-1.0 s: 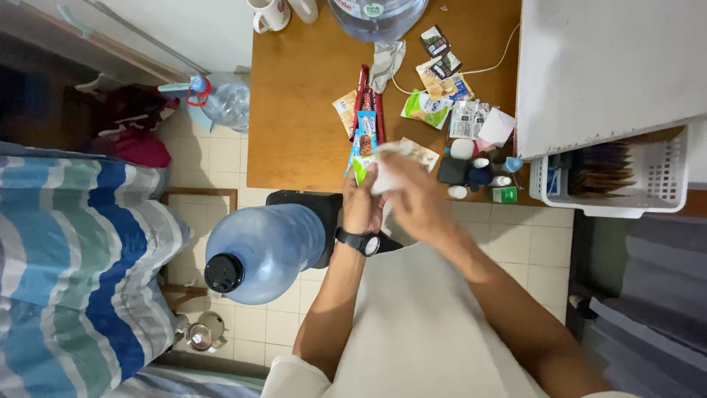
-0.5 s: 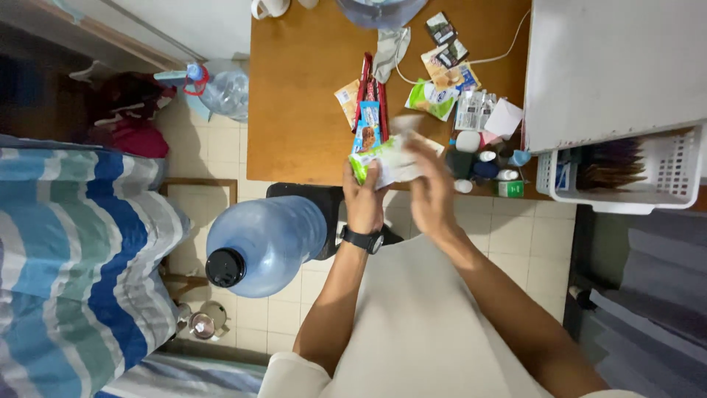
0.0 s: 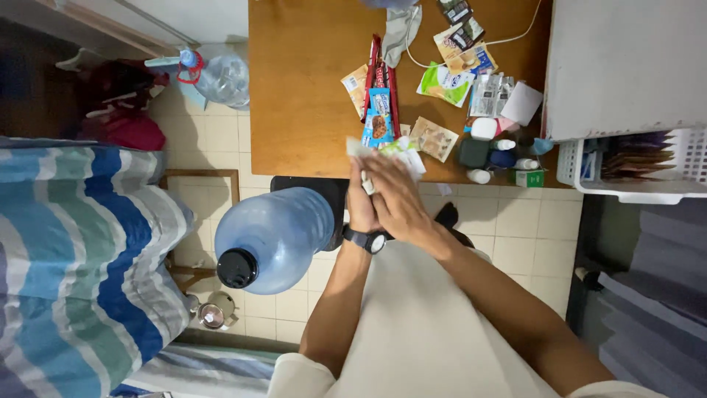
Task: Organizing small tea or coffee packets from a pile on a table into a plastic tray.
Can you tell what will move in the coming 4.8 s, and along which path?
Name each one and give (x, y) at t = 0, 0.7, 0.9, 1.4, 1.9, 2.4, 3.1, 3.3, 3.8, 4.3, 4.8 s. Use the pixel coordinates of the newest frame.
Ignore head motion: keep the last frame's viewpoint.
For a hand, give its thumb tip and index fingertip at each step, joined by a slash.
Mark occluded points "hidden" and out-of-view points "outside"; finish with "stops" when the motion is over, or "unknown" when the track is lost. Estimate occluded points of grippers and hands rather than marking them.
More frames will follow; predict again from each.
green and white cracker packet: (399, 156) (373, 152) (366, 144) (461, 202) (678, 298) outside outside outside outside outside outside
grey-white wiping cloth: (362, 155) (396, 137) (421, 125) (420, 135) stops
left hand: (361, 156)/(374, 150) (364, 143)/(364, 141) (363, 148)/(361, 133) (454, 243)/(453, 199) (690, 310)/(678, 303) outside/(688, 226) outside/(673, 181) (691, 210)/(676, 208) (697, 257)/(680, 251) outside/(692, 254) outside/(696, 259)
right hand: (377, 191)/(360, 168) (398, 149)/(395, 127) (407, 133)/(411, 118) (473, 206)/(470, 186) (705, 321)/(705, 301) outside outside outside outside outside outside

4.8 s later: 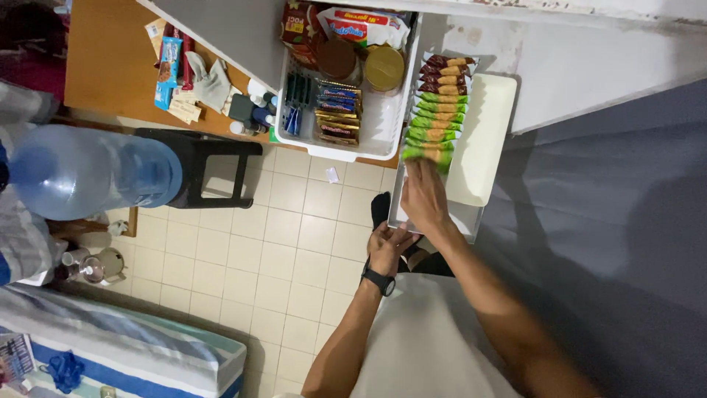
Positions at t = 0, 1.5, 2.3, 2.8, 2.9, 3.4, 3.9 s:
green and white cracker packet: (426, 156) (438, 97) (438, 97) hidden hidden hidden hidden
shallow white plastic tray: (449, 148) (454, 117) (429, 108) (429, 108) (429, 108) hidden hidden
green and white cracker packet: (232, 43) (232, 43) (232, 43) (232, 43) (232, 43) (221, 38) (208, 49)
left hand: (407, 224)/(404, 223) (415, 169)/(411, 174) (237, 236)/(241, 230) (191, 164)/(195, 160) (190, 147)/(194, 143) (170, 98)/(176, 98) (161, 95)/(168, 92)
right hand: (408, 180)/(404, 163) (417, 197)/(408, 191) (202, 214)/(193, 212) (201, 119)/(201, 111) (208, 90)/(210, 80) (218, 61)/(221, 31) (200, 62)/(211, 42)

